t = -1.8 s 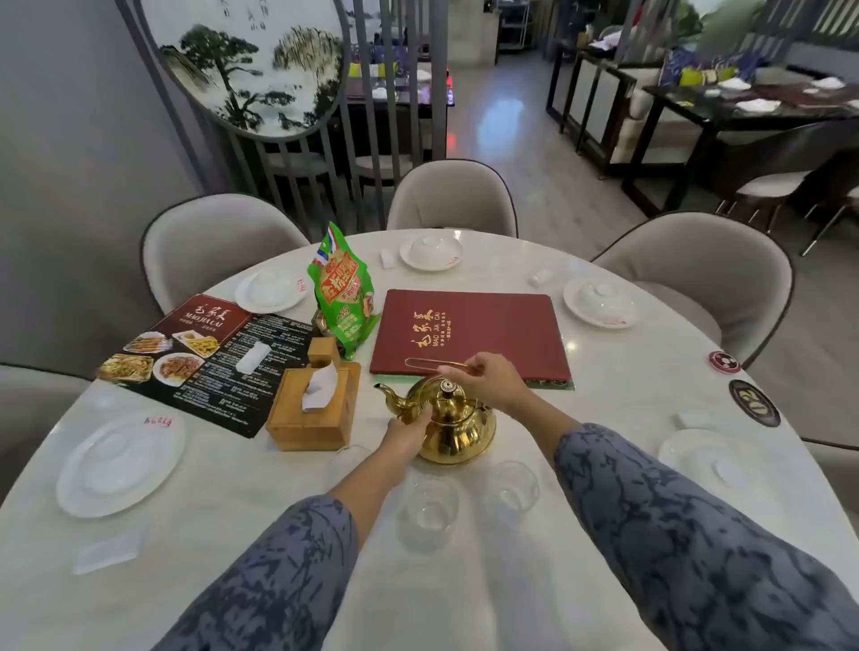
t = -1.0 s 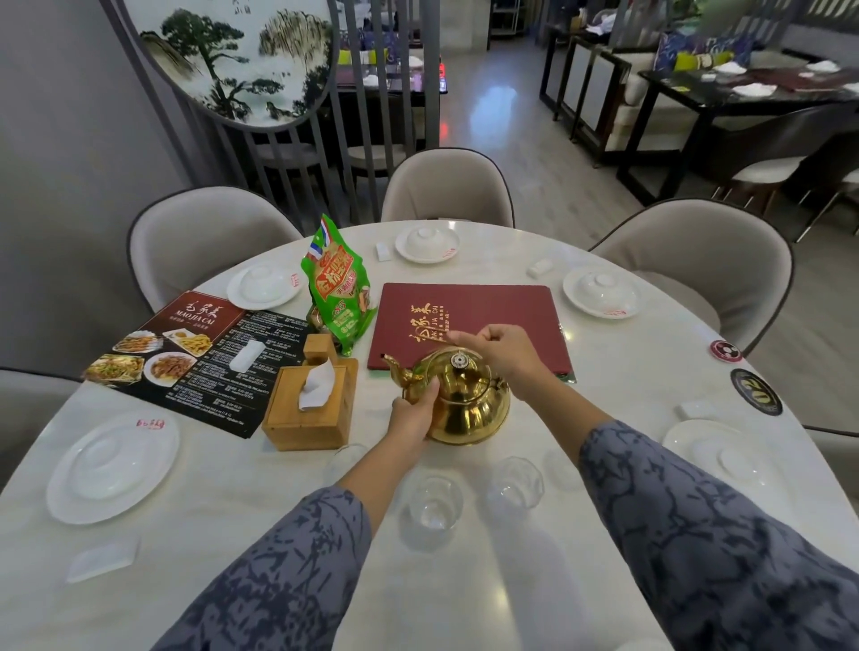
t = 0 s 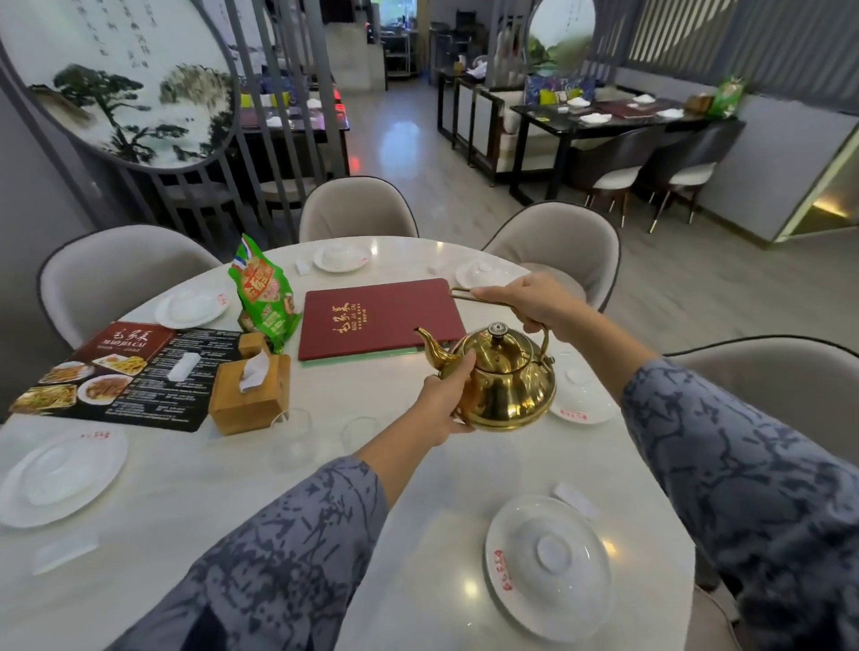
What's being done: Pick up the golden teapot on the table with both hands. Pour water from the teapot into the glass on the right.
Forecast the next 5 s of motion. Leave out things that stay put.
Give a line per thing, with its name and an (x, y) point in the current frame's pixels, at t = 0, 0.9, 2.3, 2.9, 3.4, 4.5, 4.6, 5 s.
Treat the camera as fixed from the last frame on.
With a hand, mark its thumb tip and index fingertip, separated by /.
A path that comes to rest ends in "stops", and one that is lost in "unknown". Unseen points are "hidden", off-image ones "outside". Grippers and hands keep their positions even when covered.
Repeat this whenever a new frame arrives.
golden teapot: (499, 377) (543, 406) (557, 385) (558, 386) (560, 389) (550, 404) stops
left hand: (479, 349)/(463, 378) (523, 379)/(520, 410) (533, 362)/(538, 392) (536, 366)/(540, 394) (536, 366)/(542, 396) (530, 383)/(530, 408) (529, 385)/(529, 409) (526, 378)/(522, 404)
right hand: (473, 290)/(518, 309) (515, 329)/(534, 351) (498, 314)/(532, 324) (501, 314)/(532, 324) (500, 316)/(534, 322) (498, 329)/(531, 338) (503, 330)/(534, 344) (517, 325)/(549, 352)

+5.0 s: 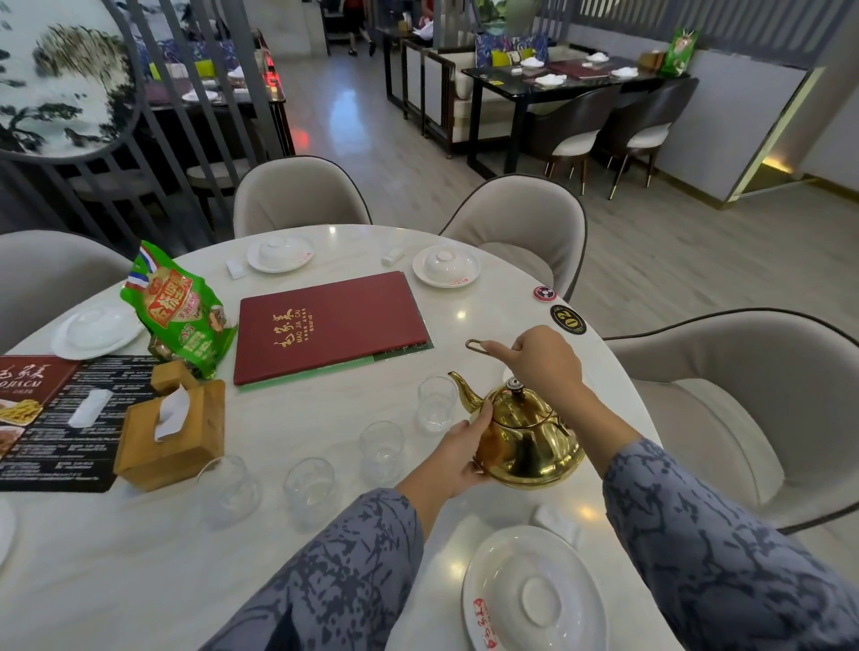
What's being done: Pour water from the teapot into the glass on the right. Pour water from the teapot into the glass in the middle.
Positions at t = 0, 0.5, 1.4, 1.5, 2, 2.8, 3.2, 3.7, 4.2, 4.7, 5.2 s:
golden teapot: (523, 434) (506, 440) (474, 472) (475, 468) (478, 458) (482, 449) (478, 453) (469, 468) (474, 485) (449, 505) (406, 530)
left hand: (497, 400)/(495, 425) (472, 414)/(473, 439) (437, 450)/(454, 474) (438, 447)/(457, 473) (440, 443)/(462, 465) (445, 434)/(470, 458) (441, 438)/(464, 462) (434, 446)/(450, 470) (437, 456)/(445, 475) (404, 479)/(418, 492) (360, 504)/(382, 522)
right hand: (482, 339)/(522, 370) (458, 347)/(463, 356) (392, 393)/(391, 394) (391, 393)/(389, 394) (390, 389)/(389, 391) (389, 386)/(393, 386) (393, 389)/(397, 392) (395, 393)/(392, 392) (414, 399)/(411, 389) (371, 424)/(372, 407) (308, 452)/(322, 445)

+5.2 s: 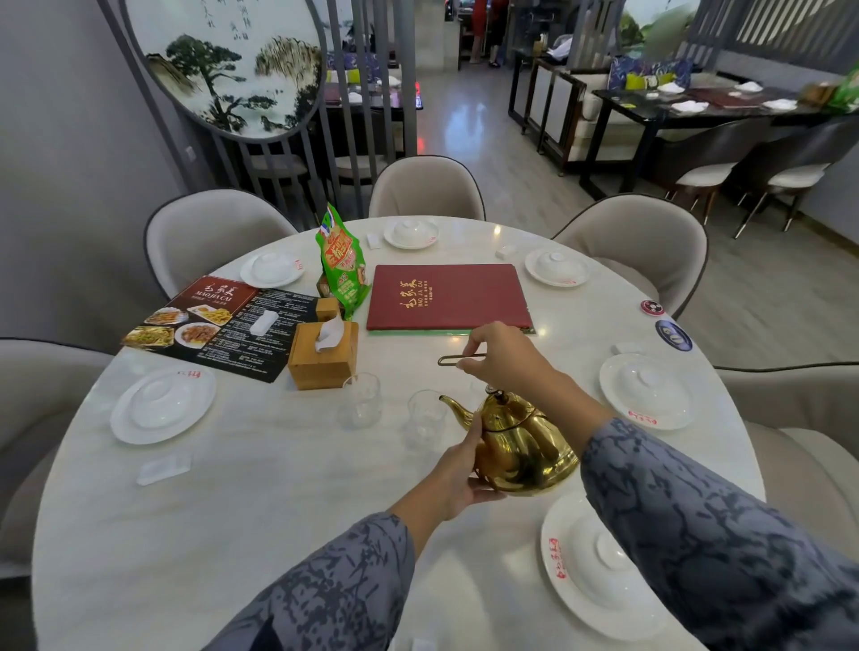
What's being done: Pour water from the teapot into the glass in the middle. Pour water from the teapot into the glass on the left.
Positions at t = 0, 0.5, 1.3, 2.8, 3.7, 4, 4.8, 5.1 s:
golden teapot: (519, 443) (513, 432) (504, 416) (513, 416) (515, 442) (498, 432) (431, 400) (425, 392)
left hand: (483, 416)/(492, 442) (479, 411)/(495, 440) (473, 398)/(495, 430) (480, 397)/(501, 430) (480, 417)/(487, 438) (462, 407)/(469, 428) (396, 381)/(417, 409) (392, 379)/(415, 404)
right hand: (459, 361)/(468, 360) (447, 359)/(455, 359) (436, 349)/(444, 348) (443, 352)/(456, 346) (460, 362)/(470, 361) (440, 351)/(452, 350) (363, 335)/(373, 335) (353, 335)/(368, 325)

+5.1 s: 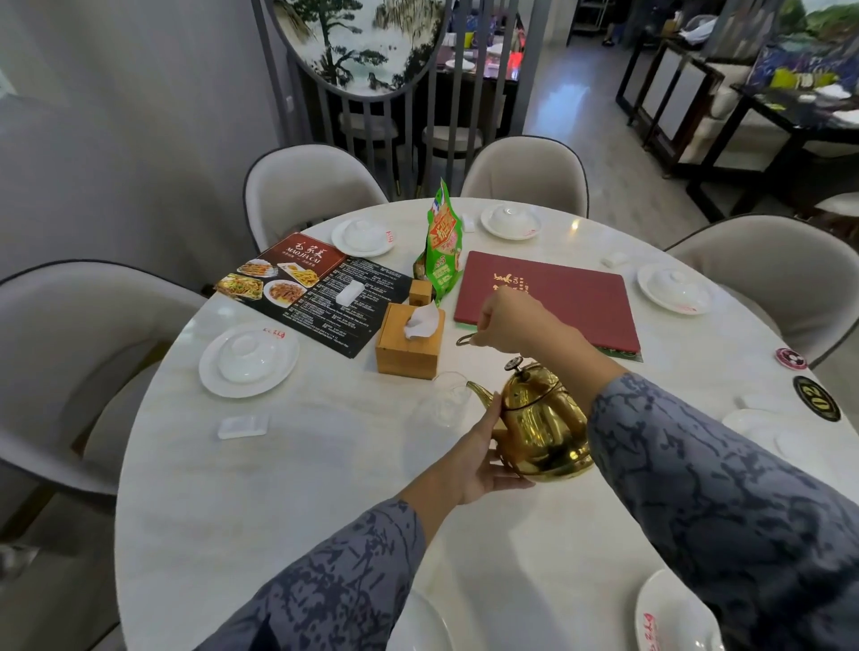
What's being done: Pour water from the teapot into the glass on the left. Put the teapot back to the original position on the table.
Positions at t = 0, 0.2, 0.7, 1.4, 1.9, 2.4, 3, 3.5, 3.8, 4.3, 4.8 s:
golden teapot: (541, 421) (540, 419) (545, 412) (550, 408) (553, 411) (558, 412) (576, 418) (585, 348) (572, 348) (558, 362) (558, 367)
left hand: (504, 398)/(520, 428) (506, 395)/(521, 427) (510, 389)/(530, 423) (519, 387)/(534, 420) (520, 390)/(537, 421) (524, 391)/(540, 422) (533, 388)/(536, 414) (565, 317)/(535, 349) (559, 326)/(528, 348) (548, 348)/(523, 364) (547, 359)/(535, 373)
right hand: (469, 340)/(486, 330) (467, 338)/(482, 326) (474, 332)/(485, 321) (481, 330)/(488, 318) (481, 332)/(490, 316) (484, 333)/(494, 315) (516, 326)/(521, 319) (583, 288)/(609, 292) (576, 286)/(588, 306) (562, 311)/(574, 330) (556, 317)/(563, 331)

